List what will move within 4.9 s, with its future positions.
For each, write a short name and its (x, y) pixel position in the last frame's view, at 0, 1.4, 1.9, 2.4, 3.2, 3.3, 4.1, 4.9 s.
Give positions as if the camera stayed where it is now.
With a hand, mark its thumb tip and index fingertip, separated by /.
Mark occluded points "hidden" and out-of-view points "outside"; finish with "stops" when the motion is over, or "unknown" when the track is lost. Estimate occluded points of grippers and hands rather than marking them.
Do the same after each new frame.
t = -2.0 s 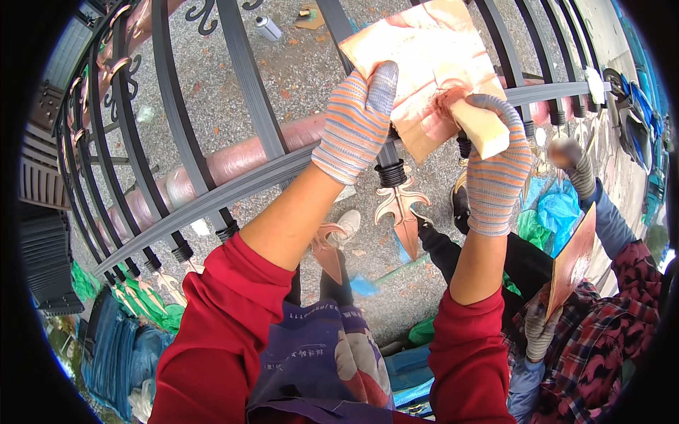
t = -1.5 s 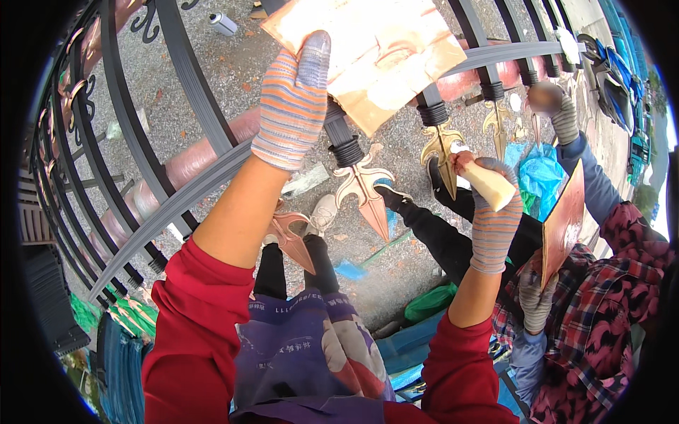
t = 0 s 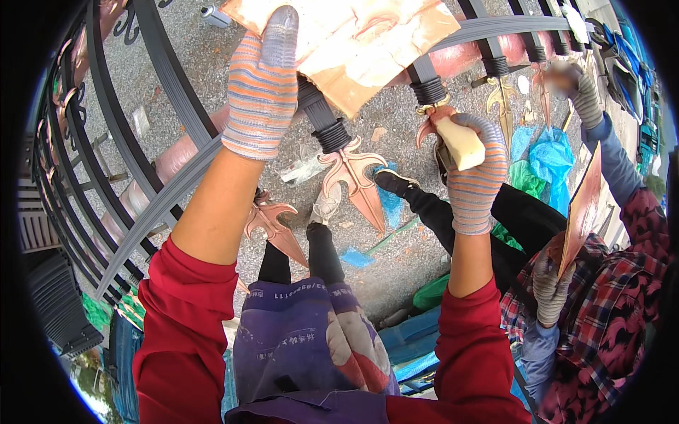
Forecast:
cardboard palette with copper paint: (345, 32) (336, 39) (333, 40) (324, 41) (322, 50) (319, 51) (315, 50) (309, 39)
yellow sponge with paint-stained tip: (457, 138) (479, 118) (471, 136) (477, 125) (467, 196) (458, 180) (455, 204) (461, 218)
left hand: (279, 15)/(277, 19) (269, 19)/(276, 14) (280, 61)/(272, 48) (263, 63)/(270, 22) (264, 60)/(266, 19) (265, 62)/(267, 19) (273, 54)/(263, 30) (265, 63)/(261, 33)
right hand: (445, 141)/(453, 123) (475, 123)/(476, 105) (467, 138)/(470, 120) (470, 132)/(473, 115) (450, 182)/(463, 174) (439, 175)/(455, 162) (446, 197)/(458, 190) (459, 210)/(463, 206)

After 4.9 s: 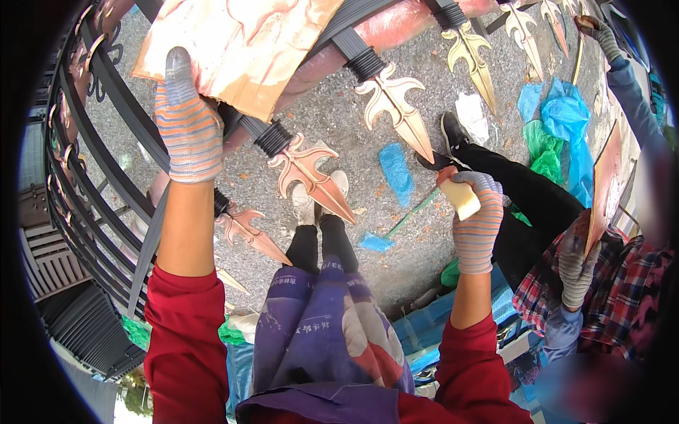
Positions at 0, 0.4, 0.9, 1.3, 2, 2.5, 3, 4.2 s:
cardboard palette with copper paint: (242, 40) (252, 40) (249, 56) (218, 73) outside outside outside (288, 29)
yellow sponge with paint-stained tip: (457, 194) (445, 142) (407, 142) (422, 167) (459, 121) (381, 49) (398, 105) (437, 126)
left hand: (208, 77)/(192, 53) (208, 81)/(198, 55) (210, 91)/(198, 74) (156, 108)/(180, 85) (240, 30)/(241, 16) (274, 22)/(268, 18) (269, 15)/(275, 15) (231, 57)/(222, 35)
right hand: (454, 184)/(457, 179) (441, 141)/(446, 124) (402, 139)/(404, 125) (417, 166)/(419, 150) (436, 139)/(448, 103) (387, 46)/(367, 19) (394, 106)/(380, 77) (431, 134)/(435, 110)

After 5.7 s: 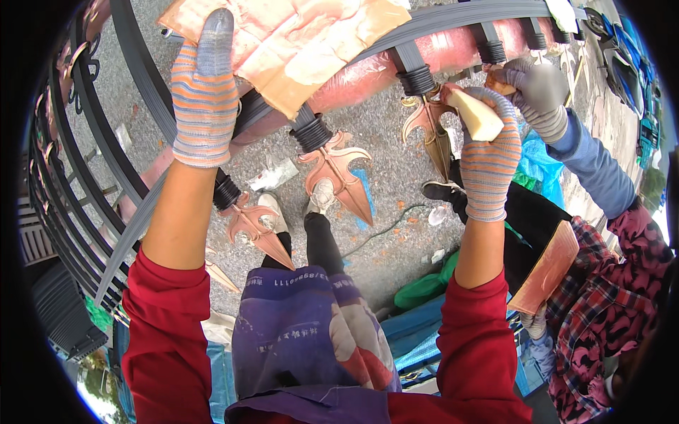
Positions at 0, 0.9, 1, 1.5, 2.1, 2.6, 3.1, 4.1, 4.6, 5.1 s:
cardboard palette with copper paint: (289, 34) (276, 36) (274, 37) (272, 38) (278, 41) (279, 40) (276, 44) (279, 41) stops
yellow sponge with paint-stained tip: (472, 112) (455, 115) (409, 121) (410, 111) (445, 172) (458, 154) (460, 160) (440, 171) (468, 185) (480, 183)
left hand: (222, 49)/(225, 16) (221, 32)/(213, 18) (216, 24)/(213, 19) (205, 24)/(208, 24) (215, 56)/(214, 32) (219, 58)/(216, 36) (219, 65)/(215, 31) (226, 60)/(221, 27) (222, 63)/(224, 23) (234, 62)/(227, 23)
right hand: (461, 114)/(465, 94) (439, 112)/(444, 94) (403, 122)/(401, 100) (404, 107)/(408, 92) (437, 168)/(438, 152) (445, 154)/(457, 145) (439, 163)/(450, 148) (435, 173)/(444, 156) (456, 179)/(462, 173) (463, 178)/(472, 169)

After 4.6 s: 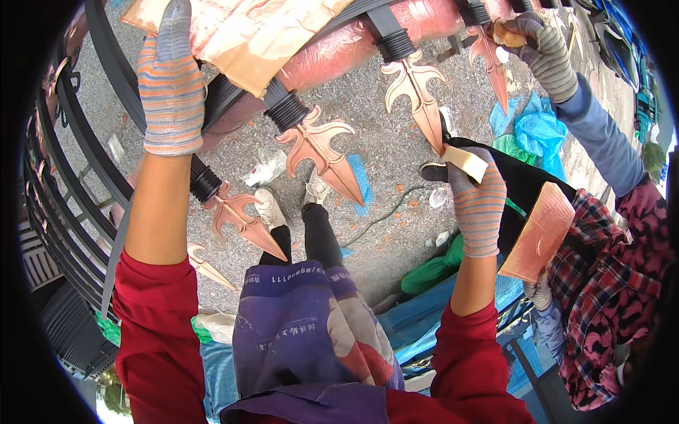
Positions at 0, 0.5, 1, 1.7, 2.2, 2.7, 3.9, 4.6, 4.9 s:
cardboard palette with copper paint: (246, 21) (248, 20) (251, 18) (252, 16) (249, 24) (258, 26) (276, 21) (273, 23) (264, 18)
yellow sponge with paint-stained tip: (464, 162) (477, 162) (447, 104) (471, 102) (416, 147) (444, 127) (451, 129) (460, 154) (463, 116)
left hand: (184, 53)/(179, 12) (195, 49)/(183, 11) (189, 48)/(182, 12) (193, 43)/(178, 12) (187, 50)/(177, 15) (197, 49)/(189, 15) (212, 63)/(202, 33) (213, 55)/(204, 25) (209, 53)/(201, 35)
right hand: (450, 156)/(457, 149) (458, 156)/(468, 145) (452, 101)/(456, 85) (465, 104)/(471, 89) (412, 145)/(415, 122) (439, 129)/(442, 114) (464, 133)/(467, 119) (458, 152)/(466, 142) (466, 126)/(475, 115)

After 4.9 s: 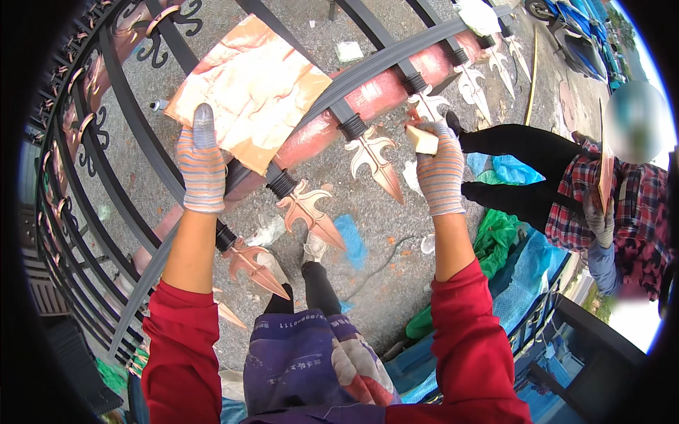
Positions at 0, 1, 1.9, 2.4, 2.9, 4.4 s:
cardboard palette with copper paint: (250, 93) (182, 255) (188, 272) (189, 351) (209, 396) outside
yellow sponge with paint-stained tip: (421, 138) (399, 344) (435, 272) (424, 241) (397, 276) outside
left hand: (216, 116)/(210, 108) (152, 280)/(167, 257) (166, 309)/(175, 287) (187, 384)/(177, 353) (216, 418)/(206, 395) outside
right hand: (427, 145)/(430, 132) (387, 353)/(397, 346) (425, 279)/(436, 271) (414, 252)/(417, 245) (389, 286)/(397, 269) outside

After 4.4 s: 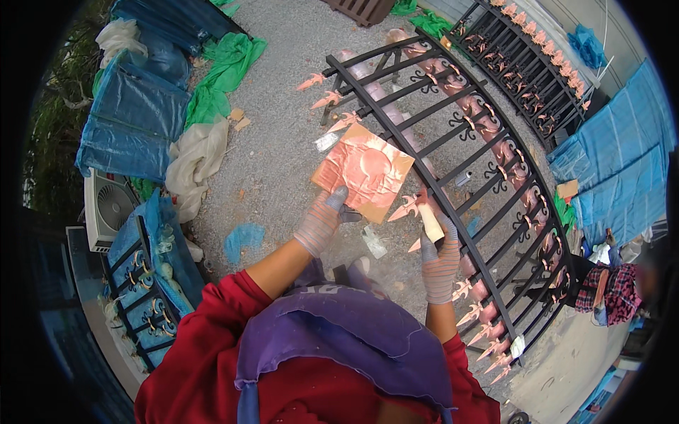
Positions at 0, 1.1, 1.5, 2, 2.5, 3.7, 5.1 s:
cardboard palette with copper paint: (363, 172) (283, 114) (282, 94) (282, 88) (240, 92) (237, 57) (352, 15)
yellow sponge with paint-stained tip: (429, 218) (295, 132) (297, 109) (293, 103) (250, 104) (245, 63) (342, 22)
left hand: (347, 189)/(354, 184) (279, 138)/(289, 140) (285, 111)/(288, 118) (283, 105)/(284, 111) (239, 105)/(243, 111) (235, 63)/(238, 70) (332, 13)/(333, 21)
right hand: (425, 237)/(438, 218) (294, 148)/(293, 136) (310, 105)/(309, 101) (300, 90)/(307, 89) (287, 81)/(288, 79) (266, 79)/(270, 81) (337, 20)/(338, 25)

